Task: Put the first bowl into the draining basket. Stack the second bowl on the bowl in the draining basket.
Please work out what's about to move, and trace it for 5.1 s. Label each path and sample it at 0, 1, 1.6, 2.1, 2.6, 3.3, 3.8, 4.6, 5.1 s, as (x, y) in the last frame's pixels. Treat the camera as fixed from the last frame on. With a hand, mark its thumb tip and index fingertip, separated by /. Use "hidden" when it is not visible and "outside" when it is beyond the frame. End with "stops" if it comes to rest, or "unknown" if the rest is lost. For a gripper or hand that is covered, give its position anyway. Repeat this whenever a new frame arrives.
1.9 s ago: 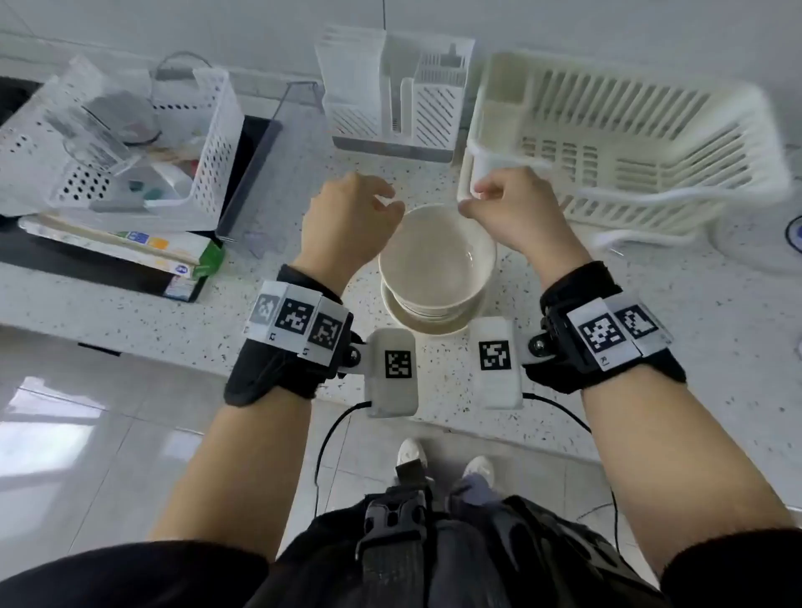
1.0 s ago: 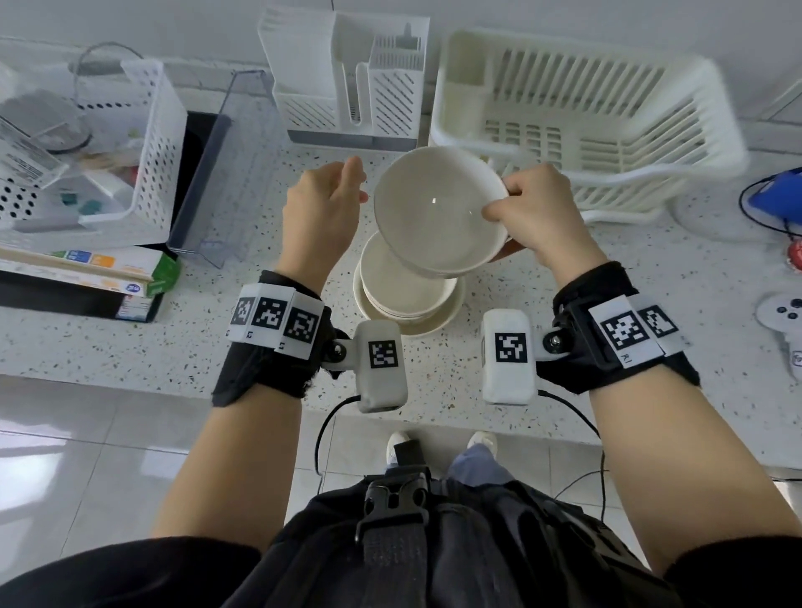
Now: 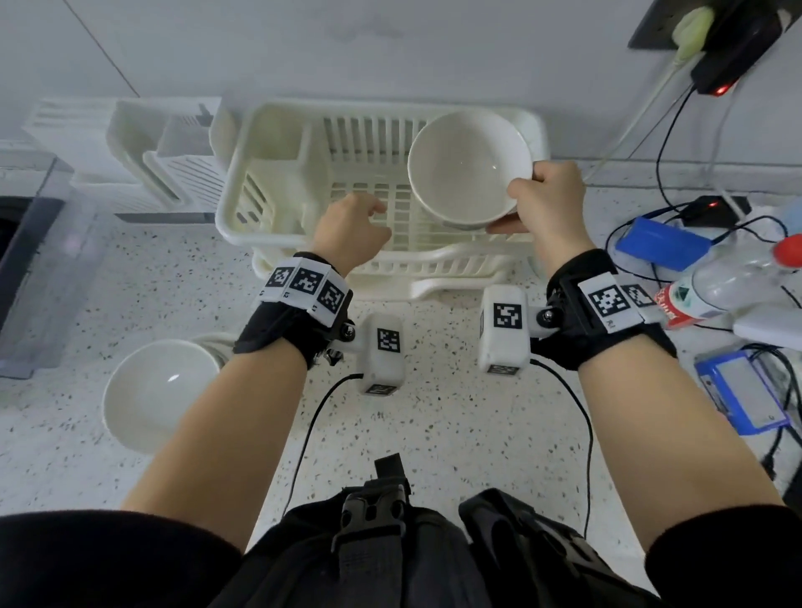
small white bowl with label: (470, 168) (456, 175) (455, 173) (453, 186) stops
small plain white bowl: (159, 395) (159, 395) (159, 395) (159, 395) (159, 395) (159, 395) (175, 390) (253, 308) (458, 220)
left hand: (388, 228)/(384, 203) (423, 276)/(416, 234) (425, 277)/(417, 236) (424, 269)/(417, 224) (379, 269)/(373, 230) (95, 389)/(102, 344) (79, 407)/(124, 380) (155, 347)/(183, 315) (382, 265)/(379, 236)
right hand: (514, 197)/(500, 199) (485, 187)/(494, 162) (455, 214)/(458, 206) (461, 209)/(462, 194) (424, 217)/(417, 208) (192, 391)/(221, 351) (217, 401)/(219, 384) (304, 348)/(292, 329) (502, 264)/(488, 235)

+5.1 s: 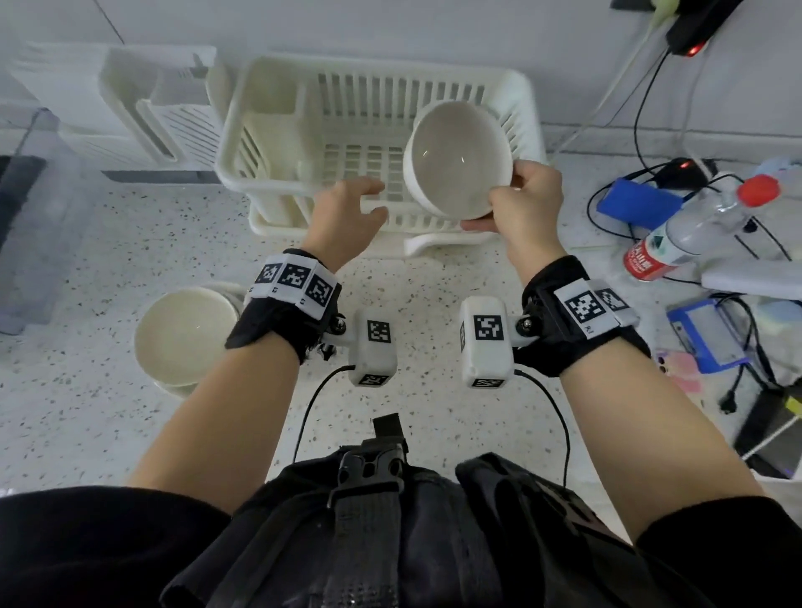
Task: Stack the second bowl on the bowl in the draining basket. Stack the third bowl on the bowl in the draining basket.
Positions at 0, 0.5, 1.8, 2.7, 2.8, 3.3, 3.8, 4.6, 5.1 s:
small plain white bowl: (457, 160) (474, 103) (453, 129) (447, 133) stops
cream grid-patterned bowl with handle: (186, 336) (186, 336) (186, 336) (186, 336) (186, 336) (186, 336) (186, 336) (185, 337) (206, 304)
left hand: (384, 206)/(381, 180) (427, 217)/(419, 193) (422, 232)/(419, 193) (416, 217)/(418, 184) (408, 217)/(409, 181) (282, 266)/(287, 229) (128, 333)/(134, 299) (119, 358)/(151, 327) (123, 325)/(142, 287)
right hand: (498, 202)/(485, 174) (510, 134)/(496, 120) (485, 137)/(484, 133) (451, 149)/(442, 141) (442, 151)/(433, 144) (322, 261)/(316, 242) (224, 331)/(233, 313) (222, 334)/(217, 308) (244, 302)/(252, 268)

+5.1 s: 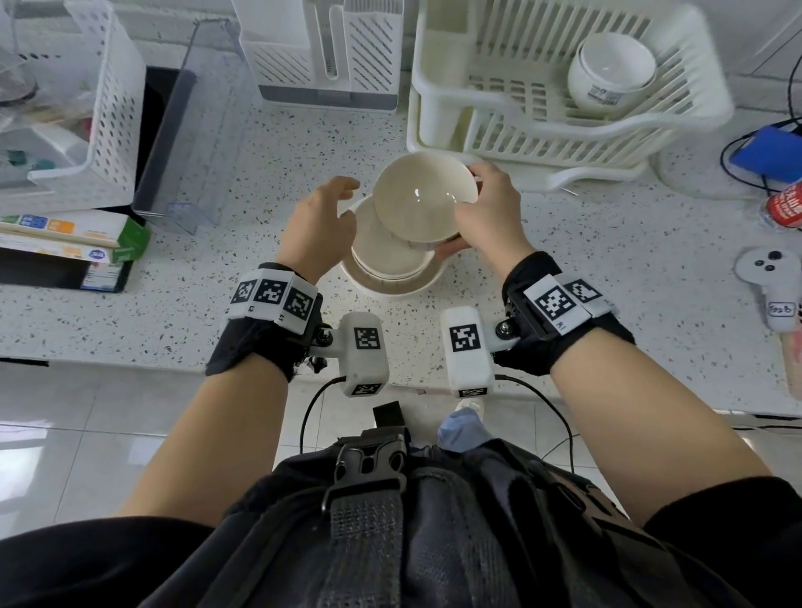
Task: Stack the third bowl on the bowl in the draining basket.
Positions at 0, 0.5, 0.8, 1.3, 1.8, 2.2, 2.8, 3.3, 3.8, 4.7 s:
cream grid-patterned bowl with handle: (425, 198) (568, 126) (668, 75) (671, 24) (629, 45) (619, 53) (617, 53) (621, 52) (618, 54) (628, 47)
left hand: (345, 214)/(354, 182) (493, 159)/(504, 130) (575, 129)/(584, 100) (622, 113)/(593, 118) (587, 110)/(553, 138) (579, 112)/(552, 138) (580, 114)/(554, 128) (585, 115)/(551, 129) (586, 114)/(551, 133) (595, 105)/(565, 119)
right hand: (456, 201)/(457, 172) (605, 145)/(614, 100) (693, 110)/(710, 58) (695, 53)/(702, 14) (655, 66)/(660, 35) (645, 70)/(649, 46) (652, 72)/(645, 47) (651, 70)/(639, 55) (649, 75)/(636, 58) (656, 60)/(650, 48)

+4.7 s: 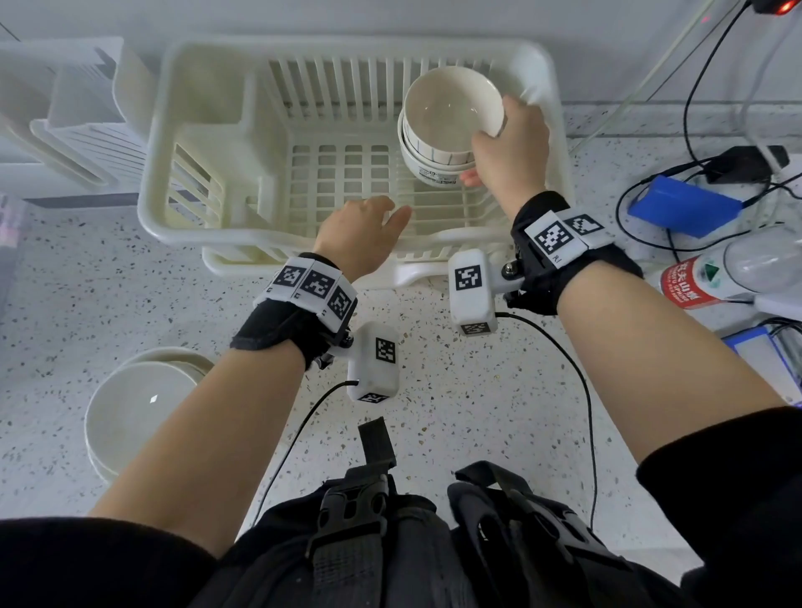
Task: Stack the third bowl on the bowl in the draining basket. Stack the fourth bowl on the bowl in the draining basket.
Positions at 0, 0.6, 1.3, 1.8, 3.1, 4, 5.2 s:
cream grid-patterned bowl with handle: (452, 115) (444, 138) stops
small plain white bowl: (140, 415) (140, 415) (145, 419) (162, 407) (441, 208) (457, 85) (460, 96)
left hand: (408, 205)/(393, 209) (296, 322)/(301, 285) (56, 470)/(75, 422) (77, 471)/(105, 415) (382, 273)/(377, 236) (417, 271)/(409, 214) (413, 268)/(412, 216)
right hand: (481, 136)/(483, 112) (367, 292)/(348, 282) (178, 434)/(183, 401) (204, 409)/(212, 389) (501, 254)/(487, 258) (503, 124)/(490, 119) (504, 131)/(491, 129)

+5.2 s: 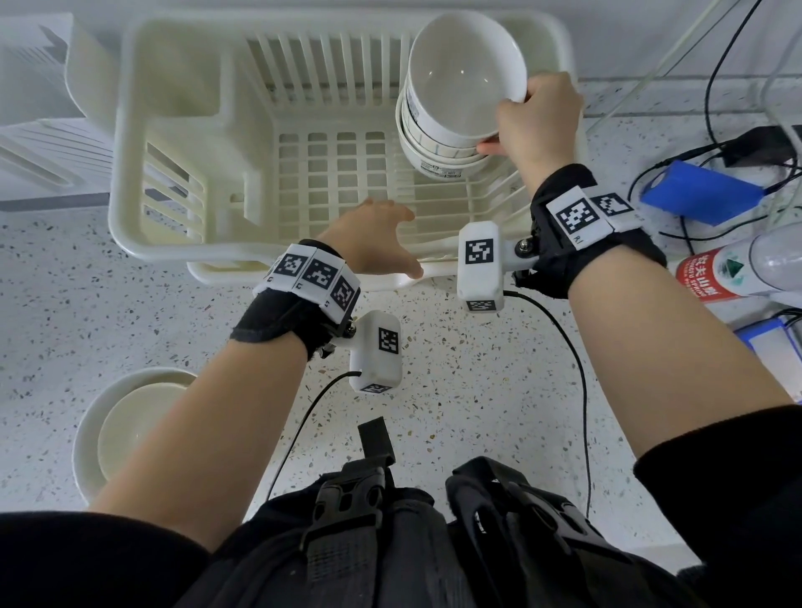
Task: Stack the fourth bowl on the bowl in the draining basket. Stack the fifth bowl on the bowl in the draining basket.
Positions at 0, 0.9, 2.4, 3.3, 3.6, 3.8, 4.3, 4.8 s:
small plain white bowl: (466, 78) (466, 79) hidden hidden hidden (462, 120) stops
cream grid-patterned bowl with handle: (140, 426) (140, 426) (140, 426) (130, 472) (223, 431) (312, 381) (492, 173) (493, 36)
left hand: (418, 271)/(413, 212) (419, 267)/(414, 211) (67, 472)/(62, 419) (62, 461)/(73, 399) (141, 421)/(149, 359) (234, 377)/(237, 312) (398, 266)/(388, 211) (432, 264)/(409, 209)
right hand: (515, 117)/(499, 114) (513, 105)/(500, 98) (183, 450)/(191, 427) (203, 466)/(190, 431) (301, 435)/(286, 379) (385, 392)/(376, 338) (555, 209)/(556, 148) (557, 75)/(533, 45)

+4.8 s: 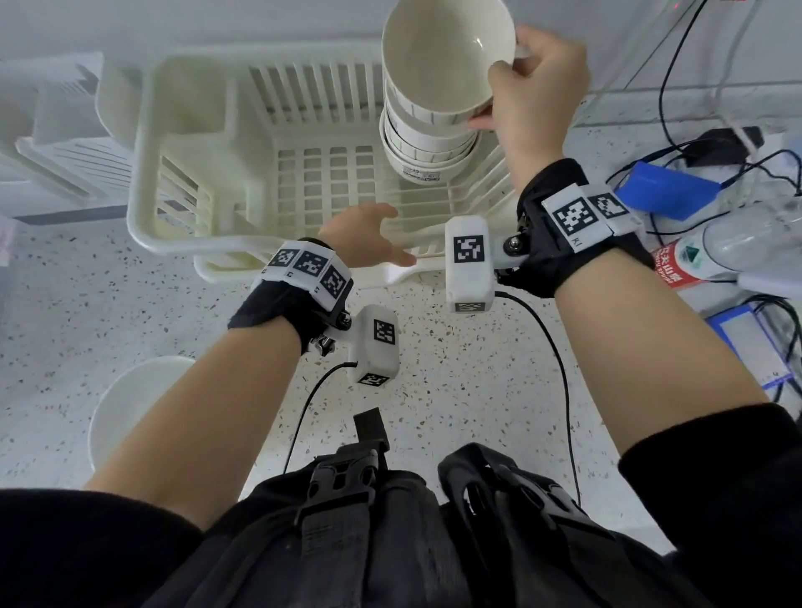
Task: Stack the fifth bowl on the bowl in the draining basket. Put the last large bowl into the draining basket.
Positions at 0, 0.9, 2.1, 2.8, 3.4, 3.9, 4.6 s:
cream grid-patterned bowl with handle: (447, 55) (442, 84) (441, 78) (445, 84) stops
large white bowl: (140, 411) (140, 411) (140, 411) (140, 411) (178, 416) (169, 407) (301, 135)
left hand: (414, 257)/(394, 211) (407, 266)/(401, 207) (408, 149)/(377, 78) (264, 324)/(272, 285) (78, 482)/(81, 433) (7, 449)/(50, 397) (203, 212)/(217, 186)
right hand: (507, 86)/(487, 63) (496, 95)/(491, 97) (473, 87)/(466, 105) (325, 303)/(311, 302) (209, 459)/(228, 404) (233, 441)/(220, 410) (370, 201)/(358, 164)

